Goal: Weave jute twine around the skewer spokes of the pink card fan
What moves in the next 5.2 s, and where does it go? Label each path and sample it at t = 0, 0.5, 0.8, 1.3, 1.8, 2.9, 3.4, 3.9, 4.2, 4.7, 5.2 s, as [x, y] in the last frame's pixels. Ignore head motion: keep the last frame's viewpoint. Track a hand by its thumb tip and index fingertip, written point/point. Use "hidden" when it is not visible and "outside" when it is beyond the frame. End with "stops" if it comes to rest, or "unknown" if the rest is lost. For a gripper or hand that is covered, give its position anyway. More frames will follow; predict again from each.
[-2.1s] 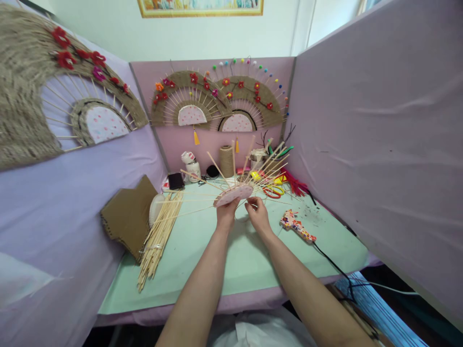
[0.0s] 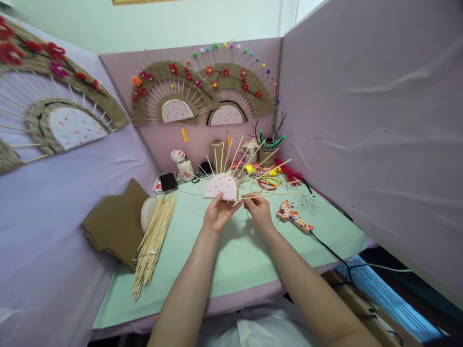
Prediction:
pink card fan with skewer spokes: [221, 187] [216, 192] [216, 193] [216, 193] [218, 195] [203, 190] [205, 190] [205, 190] [201, 189] stops
floral hot glue gun: [293, 216] [293, 216] [293, 216] [293, 216] [293, 216] [288, 211] [298, 210] [260, 216] [237, 213] [224, 222] [226, 223]
jute twine strand: [244, 200] [235, 205] [237, 205] [237, 205] [243, 204] [196, 206] stops
left hand: [223, 192]/[226, 187] [216, 198]/[223, 191] [214, 198]/[221, 191] [213, 198]/[218, 190] [218, 201]/[224, 191] [210, 196]/[210, 191] [209, 198]/[209, 188] [205, 200]/[207, 188] stops
right hand: [244, 195]/[243, 200] [235, 202]/[236, 208] [237, 201]/[237, 208] [235, 203]/[235, 210] [236, 202]/[235, 208] [287, 208]/[285, 201] [293, 212]/[297, 212] [249, 225]/[251, 227] [227, 221]/[228, 216] [216, 228]/[217, 221] [218, 227]/[221, 223]

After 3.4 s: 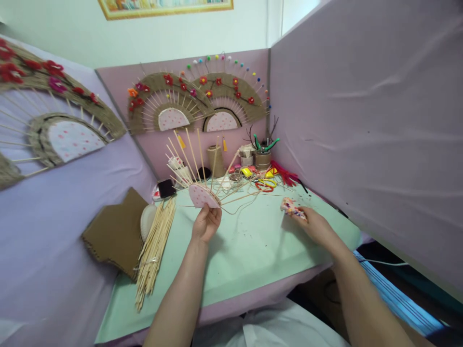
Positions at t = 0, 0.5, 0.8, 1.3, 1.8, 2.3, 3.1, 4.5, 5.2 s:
floral hot glue gun: [294, 210] [255, 218] [230, 218] [214, 229] [215, 230] [216, 232] [215, 232] [242, 215] [255, 206]
right hand: [290, 213]/[293, 212] [247, 227]/[249, 229] [226, 225]/[227, 219] [215, 232]/[216, 225] [218, 231]/[220, 227] [217, 232]/[221, 233] [219, 230]/[225, 237] [240, 216]/[242, 213] [254, 210]/[258, 206]

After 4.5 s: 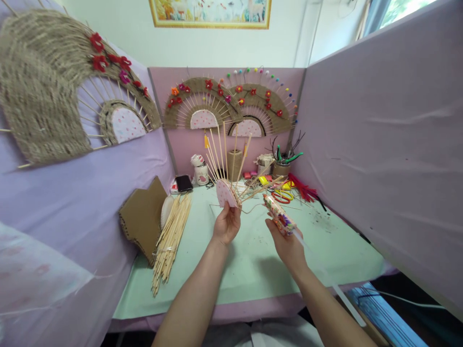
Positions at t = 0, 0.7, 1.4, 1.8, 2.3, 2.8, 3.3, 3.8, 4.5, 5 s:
pink card fan with skewer spokes: [226, 194] [226, 191] [228, 193] [232, 193] [229, 195] [225, 194] [233, 196] [238, 197] [242, 181] [249, 184]
floral hot glue gun: [280, 216] [284, 211] [310, 228] [316, 234] stops
jute twine strand: [251, 207] [251, 207] [251, 207] [253, 213] [277, 209] [280, 205] [276, 204] [257, 201] [272, 192] [276, 193]
left hand: [226, 203]/[230, 192] [228, 199]/[230, 195] [234, 199]/[231, 198] [237, 200]/[236, 195] [232, 201]/[230, 198] [227, 199]/[226, 197] [234, 201]/[233, 199] [238, 204]/[239, 198] [240, 182]/[244, 176] [247, 188]/[252, 181]
right hand: [267, 219]/[267, 216] [278, 216]/[280, 213] [299, 227]/[303, 212] [250, 225]/[246, 223] [296, 209]/[298, 208] [313, 206]/[313, 202] [288, 196]/[289, 198] [247, 199]/[246, 200] [271, 181]/[268, 175] [269, 189]/[263, 182]

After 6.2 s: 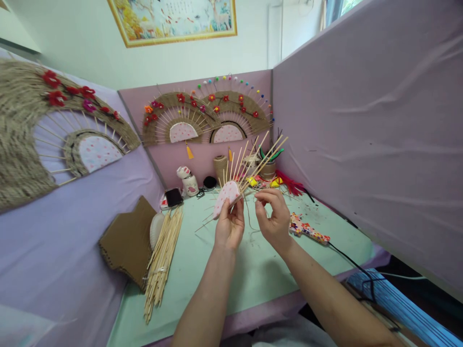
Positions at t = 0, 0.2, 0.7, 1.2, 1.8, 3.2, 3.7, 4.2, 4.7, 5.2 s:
pink card fan with skewer spokes: [228, 197] [228, 197] [225, 202] [227, 205] [230, 206] [228, 205] [222, 208] [226, 212] [226, 209] [225, 208]
floral hot glue gun: [307, 229] [307, 229] [307, 229] [307, 229] [307, 229] [303, 226] [296, 219] [262, 240] stops
jute twine strand: [250, 207] [251, 205] [247, 211] [250, 216] [259, 217] stops
left hand: [229, 199]/[230, 192] [230, 201]/[231, 193] [231, 206]/[231, 204] [232, 210]/[231, 207] [235, 212]/[234, 206] [230, 213]/[232, 208] [225, 216]/[227, 205] [227, 214]/[228, 210] stops
right hand: [258, 201]/[253, 196] [252, 197]/[251, 197] [246, 210]/[250, 210] [252, 213]/[250, 213] [267, 226]/[266, 218] [303, 233]/[305, 220] [295, 229]/[290, 229] [262, 250]/[266, 263] [262, 249]/[264, 259] [262, 247]/[264, 263]

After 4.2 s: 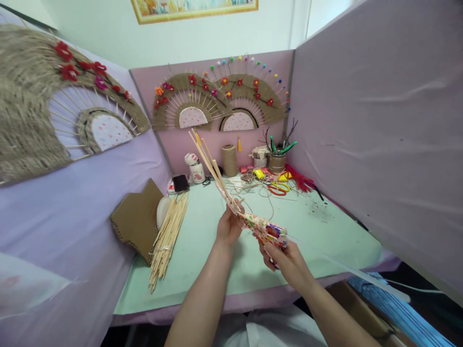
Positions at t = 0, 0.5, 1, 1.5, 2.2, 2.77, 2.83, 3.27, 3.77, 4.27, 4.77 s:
pink card fan with skewer spokes: [230, 200] [230, 197] [230, 197] [231, 197] [231, 196] [231, 196] [231, 196] [230, 196] [228, 198] [226, 187] [233, 193]
floral hot glue gun: [265, 230] [267, 231] [267, 229] [268, 229] [267, 228] [268, 228] [268, 228] [269, 229] [296, 210] [314, 218] [321, 226]
left hand: [231, 203]/[233, 198] [232, 203]/[235, 199] [233, 203]/[236, 198] [233, 203]/[236, 199] [234, 204]/[237, 199] [233, 204]/[238, 199] [233, 204]/[238, 199] [234, 205]/[237, 199] [231, 204]/[231, 198] [228, 195]/[229, 189] [237, 201]/[240, 198]
right hand: [264, 240]/[267, 252] [264, 239]/[265, 249] [264, 237]/[265, 252] [264, 236]/[258, 243] [264, 236]/[258, 244] [264, 236]/[260, 245] [264, 236]/[260, 245] [265, 235]/[259, 242] [289, 219]/[288, 217] [301, 216]/[307, 206] [260, 223]/[257, 199]

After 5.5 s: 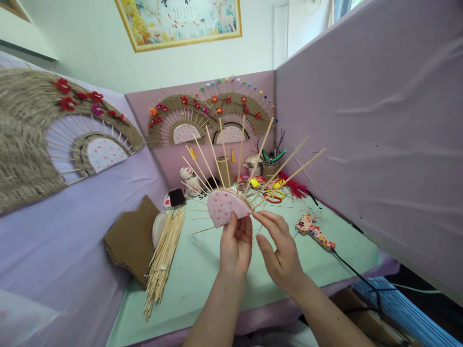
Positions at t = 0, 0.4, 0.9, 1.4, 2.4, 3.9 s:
pink card fan with skewer spokes: [228, 206] [229, 206] [235, 203] [232, 206] [211, 201] [222, 208]
jute twine strand: [254, 211] [260, 216] [263, 209] [265, 213] [238, 221] [243, 224]
left hand: [234, 215]/[234, 210] [233, 213]/[232, 204] [238, 211]/[239, 207] [235, 213]/[236, 210] [213, 207]/[214, 204] [221, 213]/[228, 208]
right hand: [259, 235]/[253, 214] [275, 211]/[270, 206] [262, 215]/[271, 207] [277, 209]/[286, 206] [245, 207]/[244, 213] [239, 219]/[242, 221]

